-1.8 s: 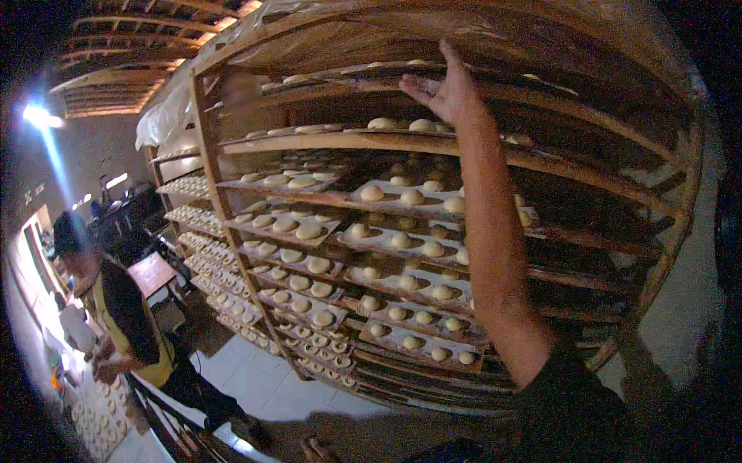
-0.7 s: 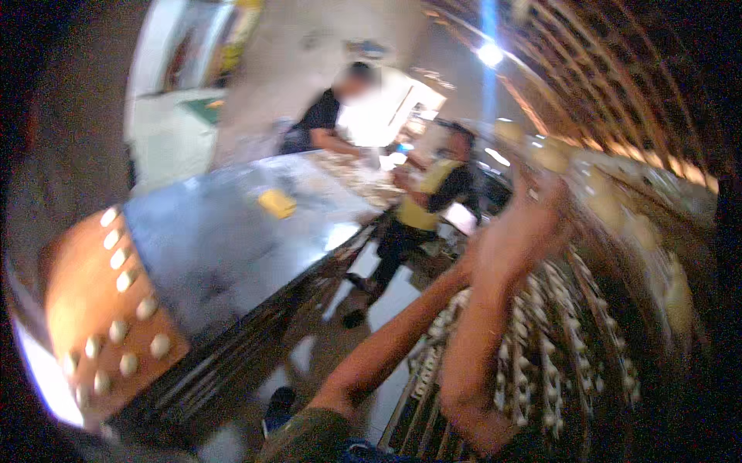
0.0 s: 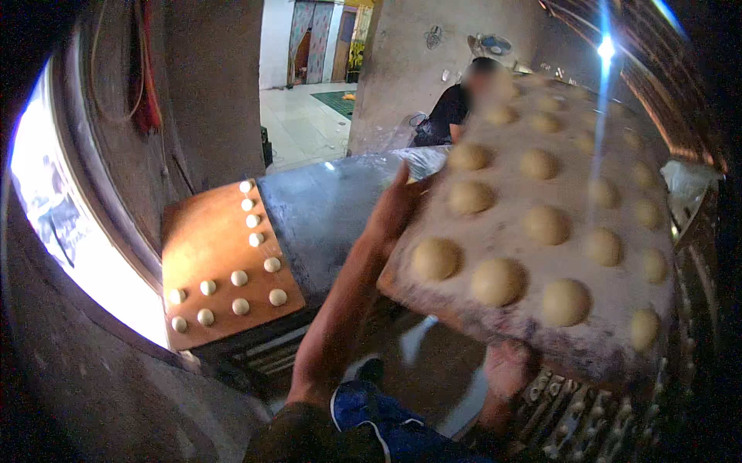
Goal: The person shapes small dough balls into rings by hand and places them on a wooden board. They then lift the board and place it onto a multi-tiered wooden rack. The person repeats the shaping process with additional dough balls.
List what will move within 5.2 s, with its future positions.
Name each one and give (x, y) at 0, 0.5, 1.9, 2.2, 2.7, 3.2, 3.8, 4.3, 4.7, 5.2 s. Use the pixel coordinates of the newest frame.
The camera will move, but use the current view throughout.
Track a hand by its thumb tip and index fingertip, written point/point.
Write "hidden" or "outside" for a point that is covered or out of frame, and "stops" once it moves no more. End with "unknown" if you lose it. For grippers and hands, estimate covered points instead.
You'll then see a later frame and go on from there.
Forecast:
floured wooden board: (545, 220) (364, 234) (338, 223) stops
dough piece: (566, 302) (566, 302) (443, 200) (464, 178) (465, 188) (469, 194) (432, 199) (402, 226) (405, 240) (407, 243)
dough piece: (645, 329) (645, 329) (465, 186) (472, 163) (469, 199) (454, 204) stops
left hand: (408, 159)/(456, 175) (304, 275)/(311, 283) (412, 244)/(404, 238) (442, 210)/(436, 207) (455, 208)/(449, 203) (463, 207)/(457, 205) (421, 218)/(410, 213) (381, 237)/(387, 239) (390, 236)/(394, 249) (399, 246)/(396, 249)
right hand: (512, 334)/(509, 308) (403, 315)/(394, 310) (431, 230)/(425, 225) (452, 182)/(451, 180) (463, 211)/(462, 208) (466, 209)/(468, 206) (424, 212)/(416, 212) (398, 233)/(393, 238) (399, 257)/(395, 248) (406, 250)/(402, 249)

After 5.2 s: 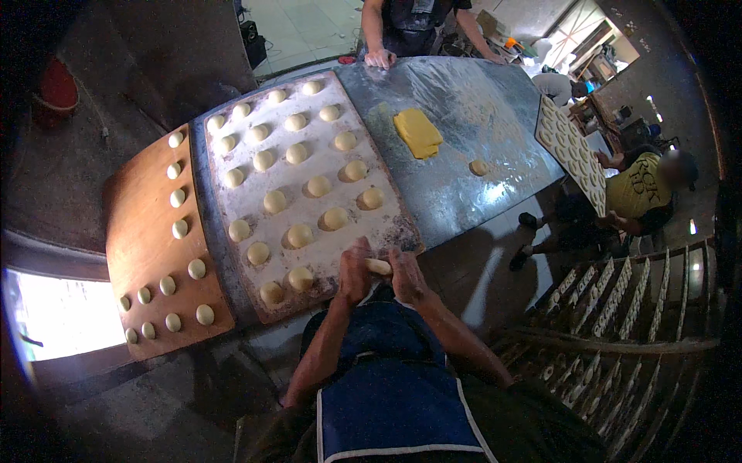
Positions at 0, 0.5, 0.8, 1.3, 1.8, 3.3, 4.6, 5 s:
dough piece: (378, 266) (393, 270) (402, 232) (395, 241) stops
dough piece: (370, 199) (370, 199) (370, 199) (370, 199) (371, 220) (481, 142) stops
dough piece: (334, 219) (334, 219) (334, 219) (334, 219) (347, 224) (422, 305) (400, 319) (357, 289)
left hand: (372, 251)/(368, 251) (386, 260)/(380, 249) (377, 224)/(375, 227) (365, 239)/(358, 223) (353, 232)/(344, 221) (421, 304)/(422, 291) (400, 316)/(399, 309) (351, 293)/(352, 289)
right hand: (380, 261)/(377, 252) (394, 273)/(392, 259) (400, 247)/(408, 227) (385, 208)/(391, 188) (375, 222)/(378, 205) (461, 421)/(463, 424) (433, 362)/(439, 357) (356, 301)/(367, 285)

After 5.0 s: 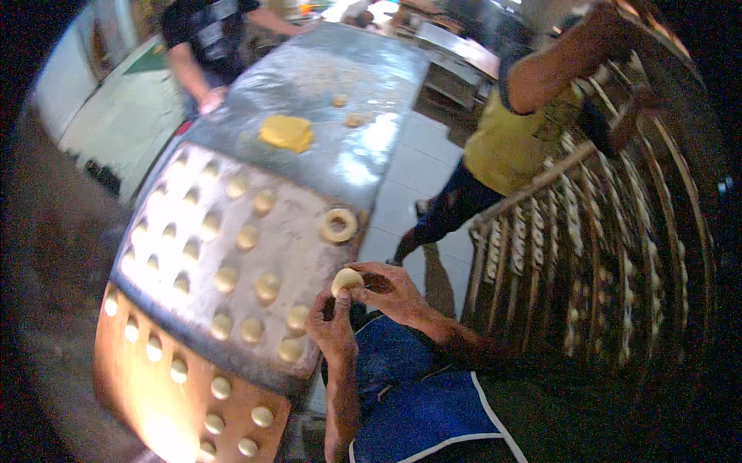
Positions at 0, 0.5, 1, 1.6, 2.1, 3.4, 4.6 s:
dough piece: (354, 120) (354, 120) (354, 120) (354, 120) (354, 120) (354, 120) (312, 214)
dough piece: (347, 282) (266, 327) (262, 331) (281, 314) (316, 309) (294, 225) (296, 211)
left hand: (345, 290)/(343, 287) (260, 330)/(257, 320) (235, 329)/(234, 322) (270, 303)/(277, 300) (295, 304)/(292, 294) (283, 225)/(269, 222) (315, 218)/(306, 216)
right hand: (354, 292)/(350, 274) (273, 345)/(251, 314) (245, 303)/(266, 326) (276, 310)/(290, 320) (308, 303)/(304, 295) (338, 192)/(339, 166) (319, 220)/(316, 195)

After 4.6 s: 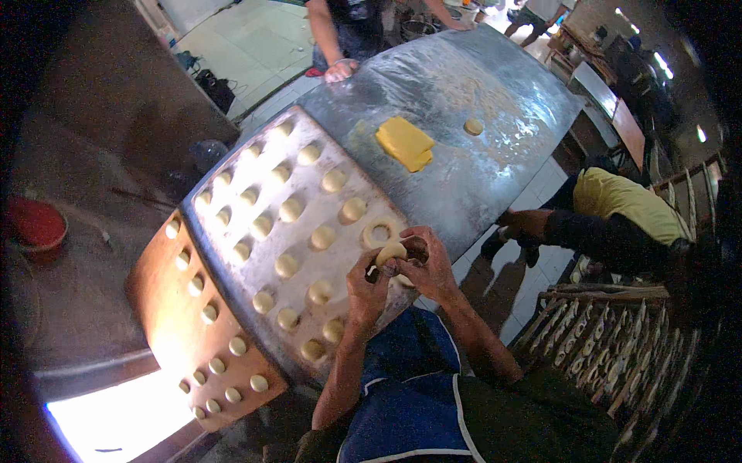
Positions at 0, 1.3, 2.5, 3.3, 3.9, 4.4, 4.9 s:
dough piece: (391, 253) (327, 361) (379, 302) stops
dough piece: (320, 292) (320, 292) (320, 292) (325, 303) (284, 357) (283, 358) (287, 362)
left hand: (392, 261)/(385, 251) (309, 349)/(318, 343) (369, 279)/(367, 269) (304, 323)/(299, 308) (281, 361)/(283, 347) (265, 363)/(269, 356) (267, 351)/(282, 339)
right hand: (395, 263)/(404, 237) (328, 355)/(325, 344) (397, 303)/(417, 291) (320, 311)/(326, 296) (289, 363)/(294, 339) (295, 342)/(302, 335) (285, 354)/(295, 335)

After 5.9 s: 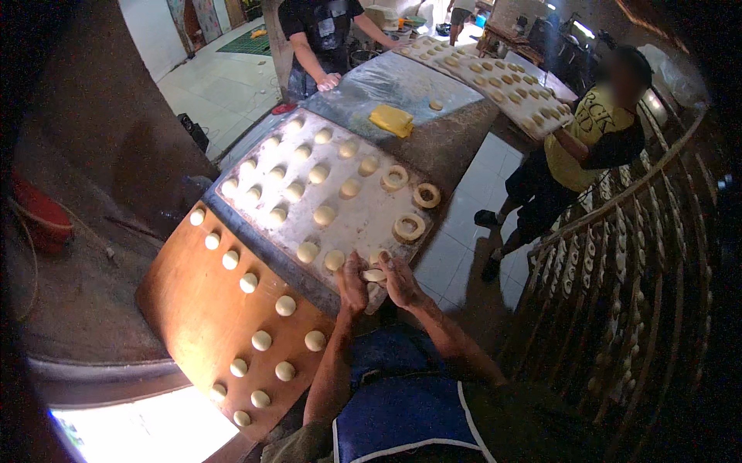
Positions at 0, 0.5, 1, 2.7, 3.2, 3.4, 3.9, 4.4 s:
dough piece: (436, 105) (436, 105) (436, 105) (347, 317) (360, 302) (357, 302) (360, 289) (364, 269)
dough piece: (373, 275) (376, 234) (374, 211) stops
left hand: (361, 262)/(361, 258) (360, 227)/(361, 223) (366, 214)/(355, 211) (323, 312)/(329, 307) (346, 292)/(350, 292) (346, 291)/(348, 291) (349, 273)/(353, 275) (347, 255)/(343, 246)
right hand: (376, 262)/(371, 263) (381, 227)/(386, 228) (430, 124)/(434, 120) (351, 299)/(343, 303) (357, 290)/(352, 284) (358, 296)/(355, 288) (361, 289)/(353, 270) (367, 266)/(369, 265)

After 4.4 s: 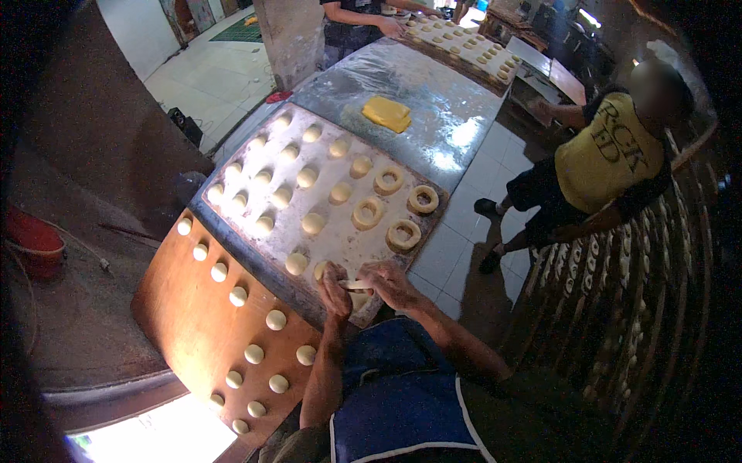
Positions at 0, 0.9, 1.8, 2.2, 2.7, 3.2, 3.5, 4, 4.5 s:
dough piece: (355, 284) (348, 247) stops
dough piece: (372, 272) (372, 275) (340, 323) (351, 311) (361, 302) (367, 310) (368, 310) (374, 305) (383, 303)
left hand: (336, 268)/(332, 258) (335, 288)/(328, 283) (335, 321)/(334, 306) (337, 308)/(336, 298) (346, 290)/(352, 290) (359, 293)/(360, 293) (367, 296)/(357, 290) (363, 293)/(361, 287) (377, 291)/(369, 279)
right hand: (357, 282)/(360, 279) (373, 286)/(377, 270) (348, 333)/(340, 304) (369, 279)/(360, 296) (367, 284)/(361, 286) (366, 301)/(363, 290) (371, 298)/(368, 284) (373, 289)/(370, 297) (384, 294)/(379, 299)

